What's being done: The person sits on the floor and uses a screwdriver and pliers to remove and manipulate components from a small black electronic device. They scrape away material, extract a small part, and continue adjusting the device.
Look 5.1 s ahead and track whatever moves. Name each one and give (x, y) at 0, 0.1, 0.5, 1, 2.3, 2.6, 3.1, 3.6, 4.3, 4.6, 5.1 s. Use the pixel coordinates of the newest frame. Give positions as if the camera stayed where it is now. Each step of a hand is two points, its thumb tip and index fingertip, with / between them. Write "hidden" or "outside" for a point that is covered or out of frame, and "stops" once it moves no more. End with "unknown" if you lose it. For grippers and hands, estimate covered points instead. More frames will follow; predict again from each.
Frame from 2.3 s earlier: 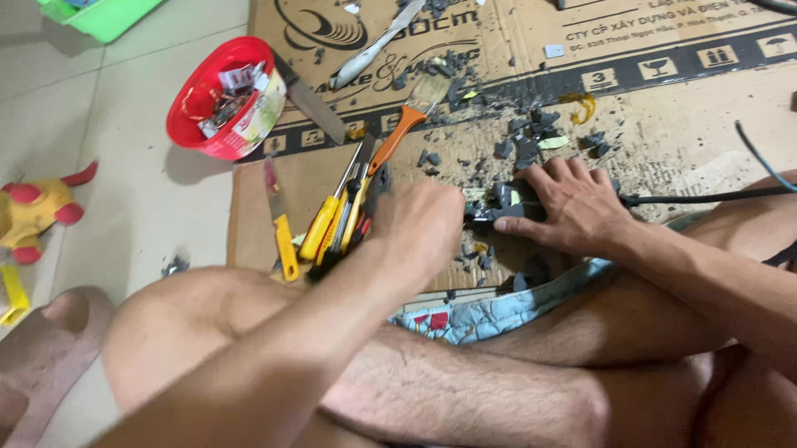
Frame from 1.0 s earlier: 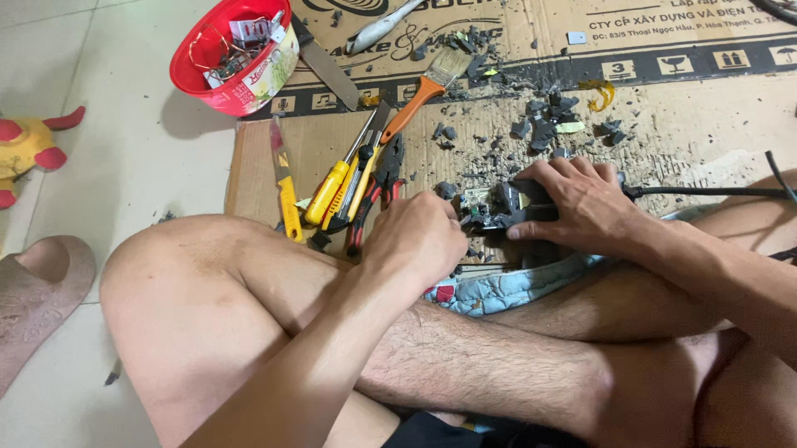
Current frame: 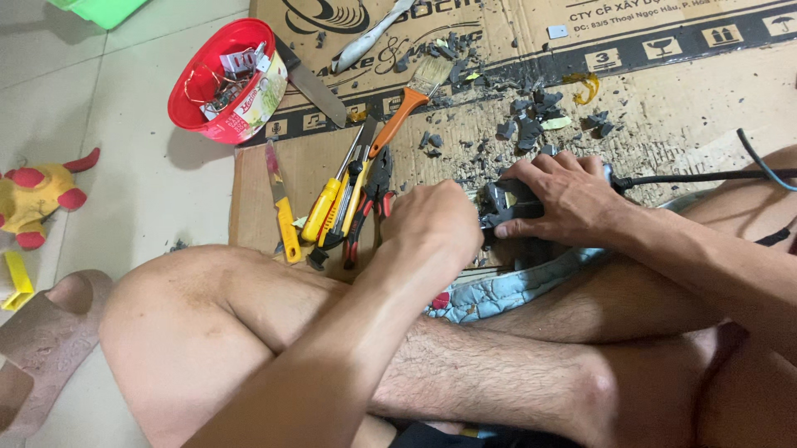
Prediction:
black electronic device with cable: (538, 197) (539, 196) (538, 197) (538, 200) (536, 203) (536, 205) (544, 210) (537, 209) (534, 209) (533, 206) (534, 213)
small flathead screwdriver: hidden hidden (465, 231) (452, 233) (435, 232) (444, 229) (445, 236) (445, 244) (451, 246) (447, 236) (457, 228)
left hand: (448, 227)/(456, 232) (454, 226)/(459, 232) (454, 240)/(457, 249) (448, 266)/(459, 250) (432, 246)/(452, 253) (437, 244)/(453, 251) (470, 239)/(473, 246) (442, 269)/(448, 252) (461, 274)/(459, 256) (447, 249)/(455, 245) (462, 252)/(460, 235)
right hand: (493, 235)/(506, 180) (494, 235)/(508, 179) (493, 234)/(507, 178) (495, 238)/(508, 181) (498, 243)/(513, 184) (501, 248)/(515, 187) (508, 254)/(519, 200) (490, 248)/(515, 192) (496, 246)/(516, 195) (497, 242)/(513, 189) (490, 248)/(514, 197)

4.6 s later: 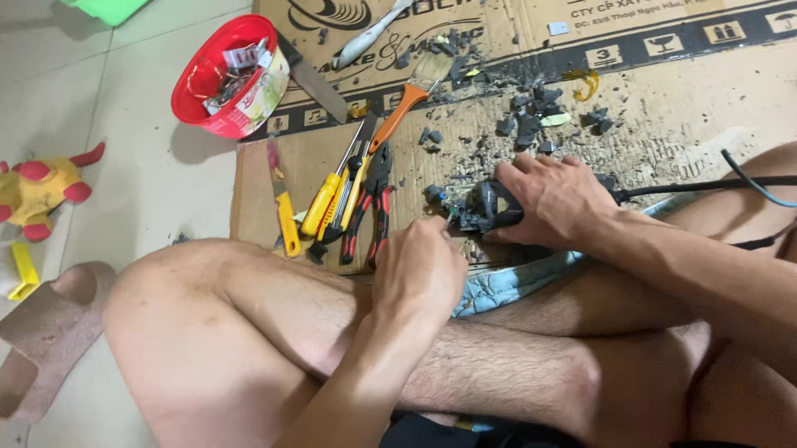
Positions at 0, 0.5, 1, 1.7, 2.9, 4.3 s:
left hand: (441, 244)/(450, 241) (456, 247)/(456, 231) (437, 230)/(441, 224) (478, 234)/(473, 231) (429, 248)/(433, 243) (428, 265)/(438, 248)

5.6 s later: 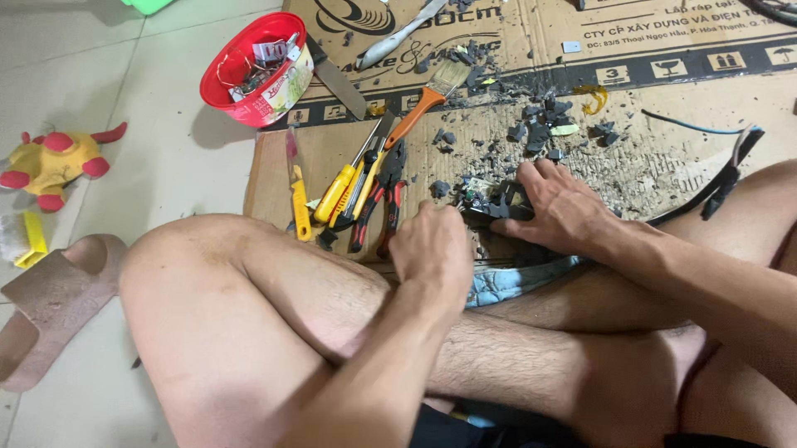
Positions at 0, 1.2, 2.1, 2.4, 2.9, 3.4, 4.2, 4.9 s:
black electronic device with cable: (538, 208) (549, 193) stops
small flathead screwdriver: hidden (455, 221) (462, 224) (465, 213) (462, 206) (463, 209) (465, 214) (469, 205)
left hand: (450, 243)/(453, 245) (455, 239)/(459, 244) (469, 241)/(465, 246) (457, 246)/(458, 234) (460, 220)/(453, 217) (456, 216)/(460, 223) (459, 231)/(465, 236) (469, 221)/(474, 222)
right hand: (503, 226)/(522, 187) (517, 230)/(522, 175) stops

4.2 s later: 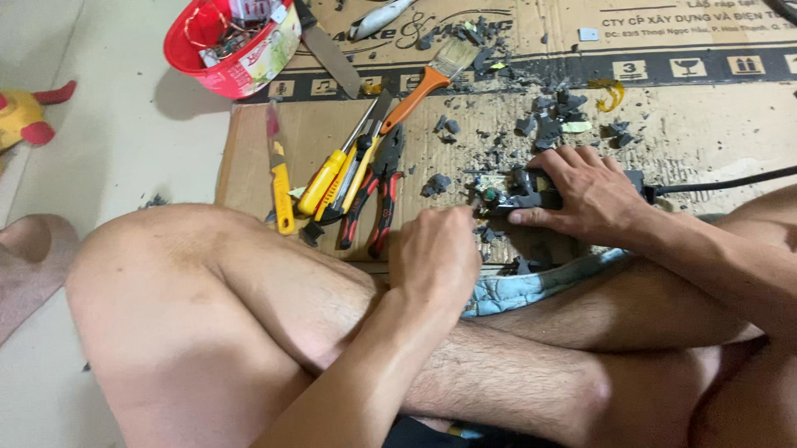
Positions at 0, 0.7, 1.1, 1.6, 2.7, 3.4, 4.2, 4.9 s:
left hand: (463, 233)/(467, 237) (473, 222)/(476, 222) (471, 229)/(480, 236) (468, 222)/(474, 222) (461, 232)/(474, 232) (473, 227)/(476, 227) (490, 210)/(489, 211) (464, 251)/(477, 236)

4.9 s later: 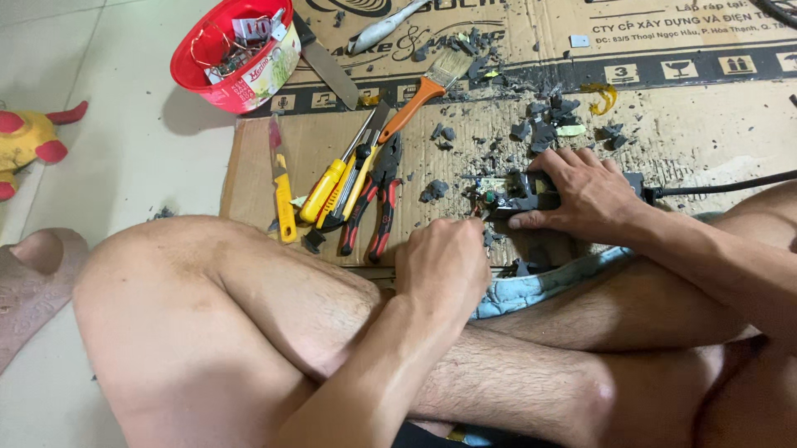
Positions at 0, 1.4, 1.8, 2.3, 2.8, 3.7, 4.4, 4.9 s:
small flathead screwdriver: (472, 219) (479, 212) (487, 216) (497, 217) (498, 217) (490, 201) (492, 210) (486, 210)
left hand: (461, 253)/(473, 238) (475, 224)/(487, 238) (489, 226)/(510, 246) (500, 218)/(512, 241) (501, 217)/(518, 237) (497, 212)/(492, 252) (499, 211)/(494, 244) (490, 219)/(477, 247)
right hand: (511, 224)/(531, 171) (515, 220)/(545, 177) (511, 218)/(545, 169) (511, 218)/(541, 167) (521, 219)/(540, 164) (504, 212)/(544, 169) (503, 215)/(545, 174) (519, 222)/(555, 172)

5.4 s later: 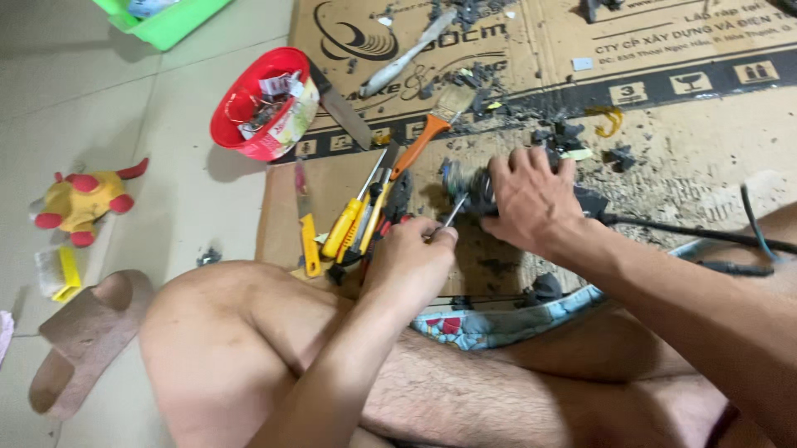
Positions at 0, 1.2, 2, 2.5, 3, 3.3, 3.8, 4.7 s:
black electronic device with cable: (523, 194) (514, 184) (508, 179) (511, 183) (512, 185) (509, 181) (511, 182) (540, 222)
small flathead screwdriver: (445, 225) (433, 241) (444, 234) (450, 235) (454, 232) (459, 236) (469, 237) (424, 241)
left hand: (455, 237)/(453, 240) (431, 239)/(438, 236) (444, 228)/(444, 228) (455, 232)/(456, 230) (463, 228)/(451, 240) (461, 234)/(461, 242) (472, 235)/(468, 241) (432, 257)/(433, 250)
right hand: (480, 231)/(505, 182) (498, 180)/(491, 149) (495, 177)/(487, 151) (497, 180)/(488, 157) (496, 182)/(486, 157) (497, 180)/(485, 157) (497, 180)/(489, 156) (518, 260)/(527, 200)

